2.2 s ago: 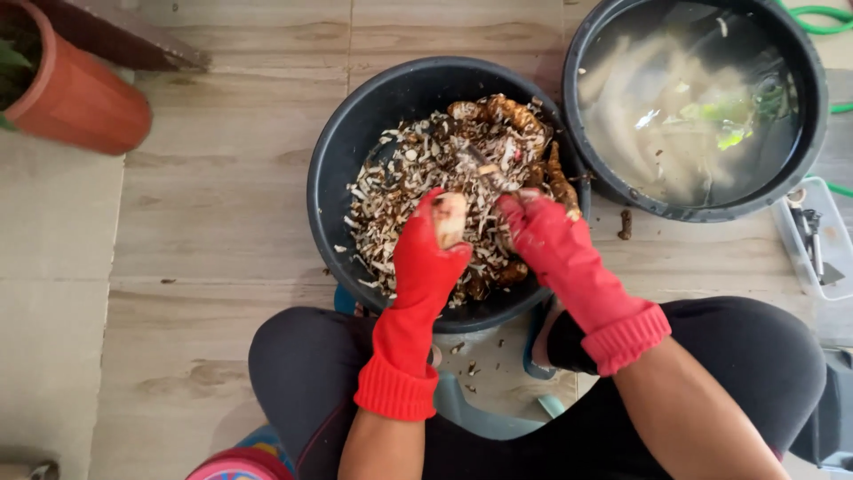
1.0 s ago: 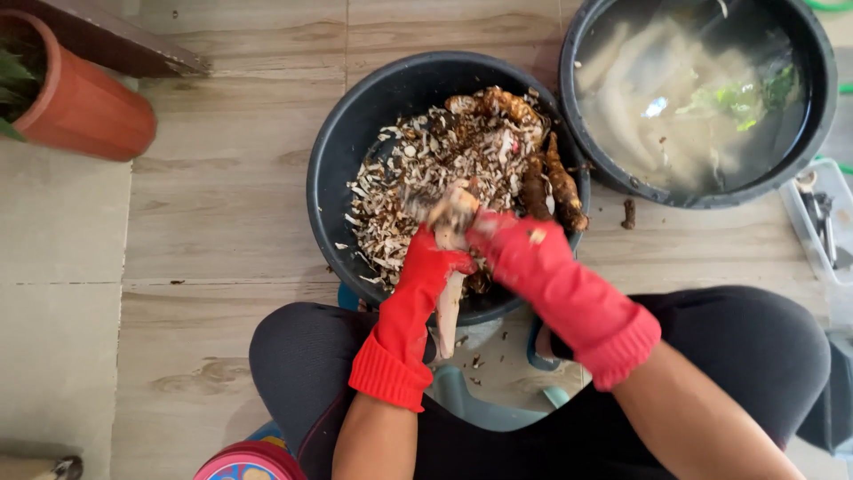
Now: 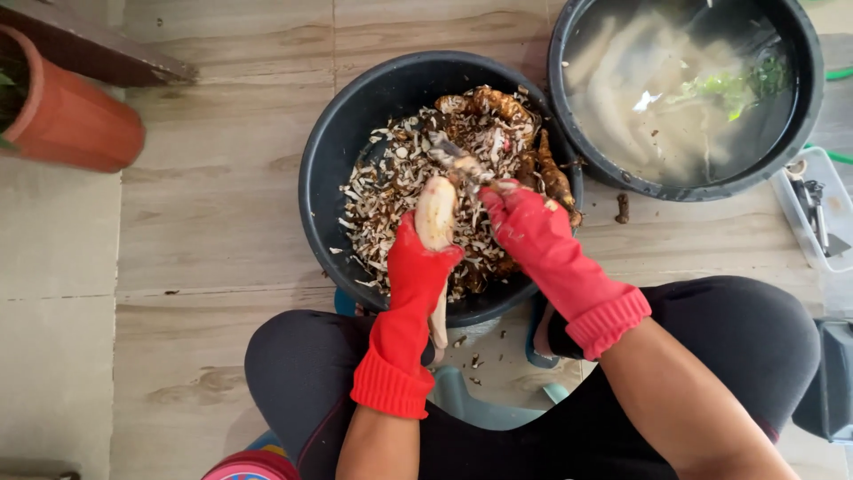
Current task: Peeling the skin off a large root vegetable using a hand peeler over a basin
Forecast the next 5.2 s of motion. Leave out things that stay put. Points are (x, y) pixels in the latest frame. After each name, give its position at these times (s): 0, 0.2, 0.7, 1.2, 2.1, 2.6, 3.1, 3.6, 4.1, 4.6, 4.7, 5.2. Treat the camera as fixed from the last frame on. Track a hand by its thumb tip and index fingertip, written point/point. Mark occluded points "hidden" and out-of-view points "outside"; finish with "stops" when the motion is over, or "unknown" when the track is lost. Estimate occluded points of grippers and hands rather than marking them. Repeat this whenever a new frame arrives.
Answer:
metal hand peeler with yellow handle: (467, 168) (433, 210) (431, 212) (451, 183) (471, 166) (438, 206) (429, 219) (487, 158) (463, 160) (460, 158) (478, 146) (439, 210)
long white peeled root: (435, 264) (438, 268) (430, 269) (444, 276) (441, 266) (433, 268) (427, 264) (453, 279) (445, 273) (442, 273) (446, 273) (428, 261)
left hand: (458, 250)/(427, 217) (467, 241)/(436, 210) (452, 240)/(429, 214) (469, 263)/(441, 212) (462, 253)/(428, 204) (443, 252)/(433, 218) (436, 244)/(427, 220) (472, 268)/(447, 212) (457, 267)/(460, 236) (445, 272)/(458, 235) (450, 272)/(462, 236) (438, 246)/(430, 215)
right hand: (480, 205)/(494, 198) (468, 235)/(470, 218) (459, 239)/(459, 221) (470, 223)/(470, 210) (486, 198)/(492, 204) (465, 231)/(466, 210) (462, 237)/(461, 224) (482, 199)/(488, 189) (480, 195)/(491, 184) (481, 197)/(488, 180) (492, 186)/(502, 176) (467, 234)/(468, 220)

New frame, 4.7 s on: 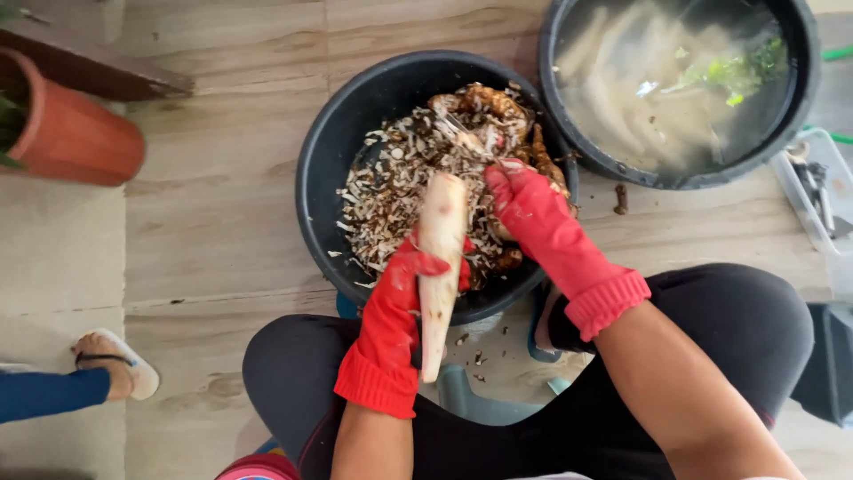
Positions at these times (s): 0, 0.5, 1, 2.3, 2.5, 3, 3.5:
metal hand peeler with yellow handle: (469, 143) (432, 207) (444, 180) (428, 211) (446, 178) (450, 187) (438, 191)
long white peeled root: (440, 271) (423, 259) (442, 263) (420, 263) (424, 267) (410, 243) (405, 242)
left hand: (443, 269)/(455, 233) (432, 243)/(424, 213) (454, 260)/(443, 209) (436, 324)/(404, 245) (413, 244)/(401, 202) (397, 201)/(409, 191) (392, 233)/(390, 203)
right hand: (485, 183)/(495, 172) (460, 231)/(462, 217) (472, 214)/(476, 197) (459, 234)/(453, 224) (470, 201)/(471, 224) (468, 216)/(473, 218) (458, 222)/(460, 236)

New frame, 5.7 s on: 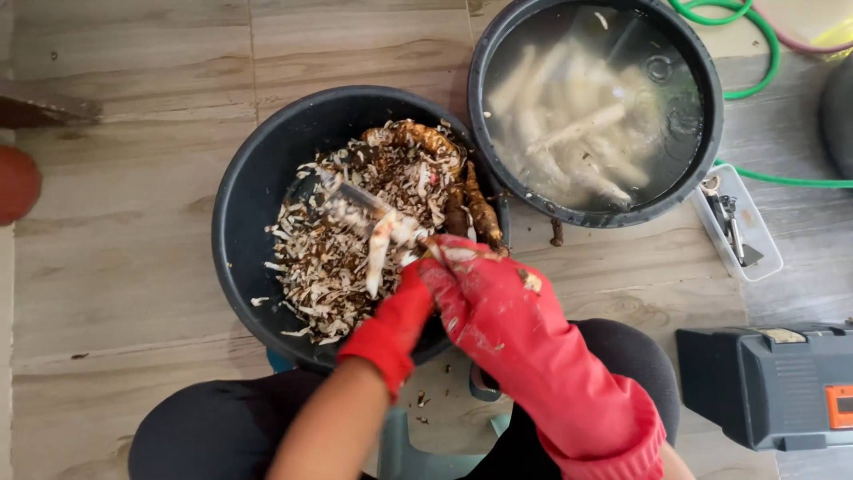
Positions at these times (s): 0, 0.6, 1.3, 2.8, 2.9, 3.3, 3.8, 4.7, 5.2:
metal hand peeler with yellow handle: (386, 217) (452, 196) (434, 183) (377, 212) (393, 216) (348, 215) (364, 266) (338, 269) (381, 292)
curved brown-skinned root: hidden (390, 278) (388, 243) (235, 348) (231, 357) (237, 435) (227, 417) (199, 421) (214, 418)
left hand: (442, 243)/(437, 214) (366, 287)/(349, 281) (422, 250)/(427, 253) (306, 328)/(285, 292) (309, 336)/(285, 297) (377, 328)/(343, 282) (342, 313)/(319, 276) (329, 319)/(309, 284) (343, 310)/(317, 272)
right hand: (441, 264)/(446, 243) (489, 241)/(484, 256) (471, 234)/(466, 240) (415, 257)/(408, 251) (391, 231)/(376, 243) (355, 262)/(343, 261) (390, 304)/(398, 298) (352, 300)/(365, 312) (377, 293)/(401, 296)

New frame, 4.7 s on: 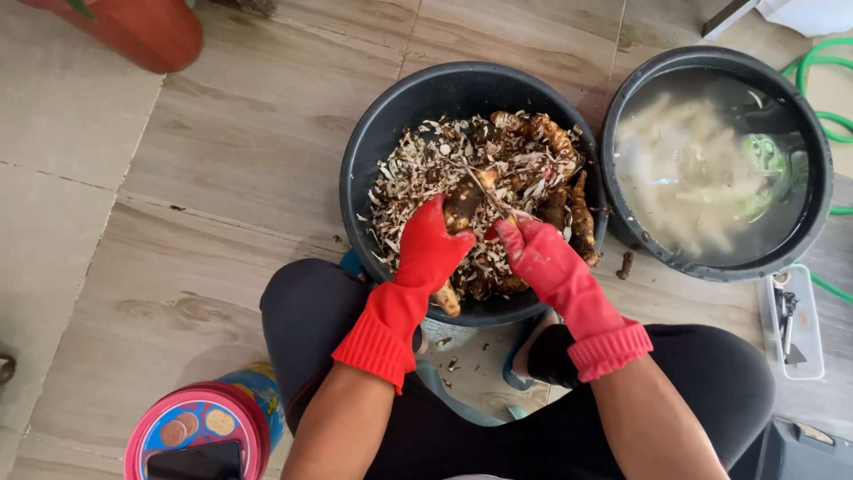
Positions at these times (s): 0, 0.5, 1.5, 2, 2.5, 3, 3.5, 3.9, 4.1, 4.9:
metal hand peeler with yellow handle: (493, 199) (495, 239) (449, 235) (471, 208) (483, 200) (483, 200) (491, 189) (505, 181) (541, 165) (509, 180)
curved brown-skinned root: (450, 240) (458, 242) (457, 228) (472, 237) (472, 240) (476, 232) (478, 237) (480, 240) (485, 240) (465, 242)
left hand: (469, 237)/(455, 204) (487, 233)/(467, 196) (447, 201)/(459, 206) (456, 199)/(485, 210) (467, 202)/(494, 230) (463, 213)/(489, 221) (464, 213)/(479, 206) (474, 210)/(486, 194) (479, 215)/(490, 197) (458, 204)/(494, 229)
right hand: (499, 227)/(495, 245) (496, 238)/(505, 251) (498, 238)/(492, 237) (498, 242)/(495, 234) (501, 239)/(503, 245) (519, 217)/(512, 241) (537, 221)/(532, 232) (517, 222)/(514, 234) (541, 209)/(530, 228) (526, 232)/(514, 232)

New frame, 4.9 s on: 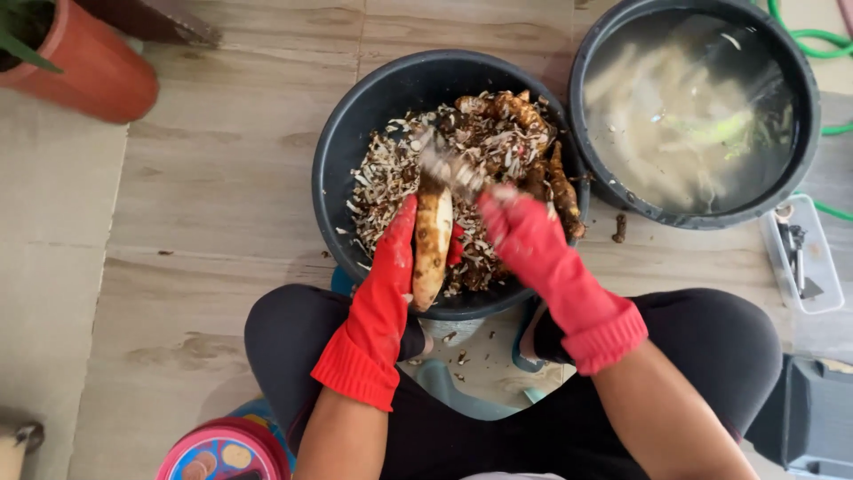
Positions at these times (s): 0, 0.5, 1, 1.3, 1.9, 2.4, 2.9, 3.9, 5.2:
metal hand peeler with yellow handle: (457, 172) (448, 187) (477, 153) (413, 236) (441, 200) (458, 177) (475, 156) (424, 227) (469, 162)
curved brown-skinned root: (432, 240) (443, 240) (459, 248) (427, 232) (446, 241) (452, 255) (456, 255) (435, 244) (451, 245)
left hand: (417, 203)/(459, 222) (430, 214)/(461, 206) (439, 222)/(455, 199) (418, 210)/(440, 196) (424, 222)/(448, 228) (448, 224)/(464, 215) (457, 231)/(454, 204) (416, 216)/(452, 220) (444, 217)/(454, 203)
right hand: (482, 222)/(474, 224) (488, 223)/(488, 224) (495, 189)/(495, 194) (462, 240)/(456, 236) (479, 222)/(478, 213) (486, 202)/(492, 200) (490, 187)/(493, 194) (461, 251)/(465, 239) (494, 192)/(484, 201)

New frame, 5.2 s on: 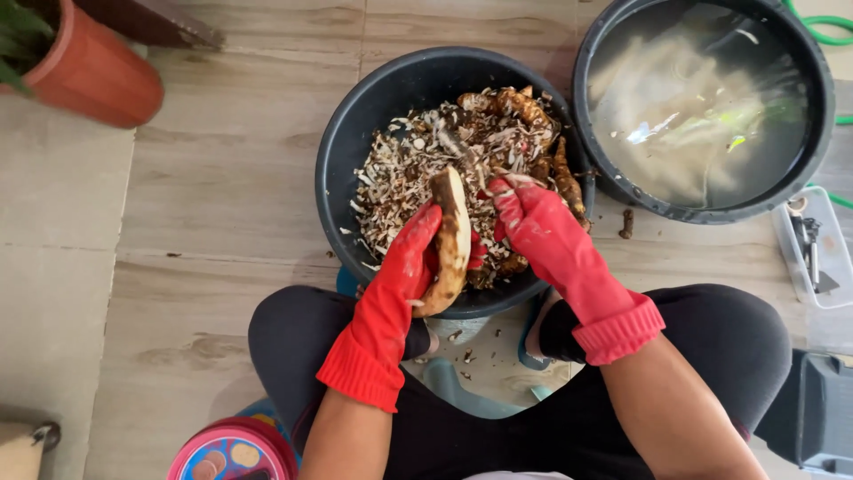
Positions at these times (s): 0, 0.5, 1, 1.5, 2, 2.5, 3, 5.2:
metal hand peeler with yellow handle: (469, 160) (462, 180) (452, 174) (467, 160) (479, 164) (447, 189) (456, 166) (471, 161)
curved brown-skinned root: (453, 244) (446, 263) (438, 263) (434, 261) (432, 262) (423, 248) (422, 258) (440, 263)
left hand: (445, 216)/(455, 202) (443, 208)/(455, 198) (422, 208)/(453, 187) (421, 201)/(455, 195) (423, 214)/(457, 229) (386, 202)/(455, 203) (411, 185)/(452, 209) (412, 229)/(448, 206)
right hand: (495, 190)/(486, 199) (471, 210)/(468, 227) (477, 202)/(467, 222) (484, 196)/(470, 200) (488, 201)/(480, 197) (486, 230)/(474, 225) (480, 203)/(478, 207) (525, 197)/(509, 188)

